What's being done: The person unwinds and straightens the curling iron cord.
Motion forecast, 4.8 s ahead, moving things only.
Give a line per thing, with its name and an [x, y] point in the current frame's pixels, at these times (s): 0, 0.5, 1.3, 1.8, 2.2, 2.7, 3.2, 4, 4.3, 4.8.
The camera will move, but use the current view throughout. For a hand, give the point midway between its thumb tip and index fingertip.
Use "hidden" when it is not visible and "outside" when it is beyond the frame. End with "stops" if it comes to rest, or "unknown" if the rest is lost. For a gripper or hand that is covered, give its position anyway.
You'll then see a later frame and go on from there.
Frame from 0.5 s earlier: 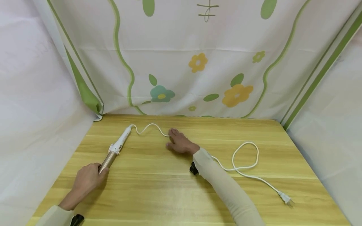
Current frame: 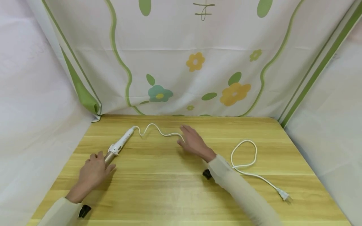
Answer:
white power cord with plug: [182, 138] [205, 153] [204, 153] [207, 146] [207, 147] [213, 148] [206, 146] [214, 130] [211, 131] [210, 132]
left hand: [105, 165] [105, 169] [104, 170] [103, 169] [116, 162] [210, 151] [233, 160] [207, 139] [205, 135] [207, 137]
right hand: [179, 135] [240, 175] [253, 169] [269, 169] [258, 167] [250, 169] [248, 169] [255, 170] [263, 171] [267, 169]

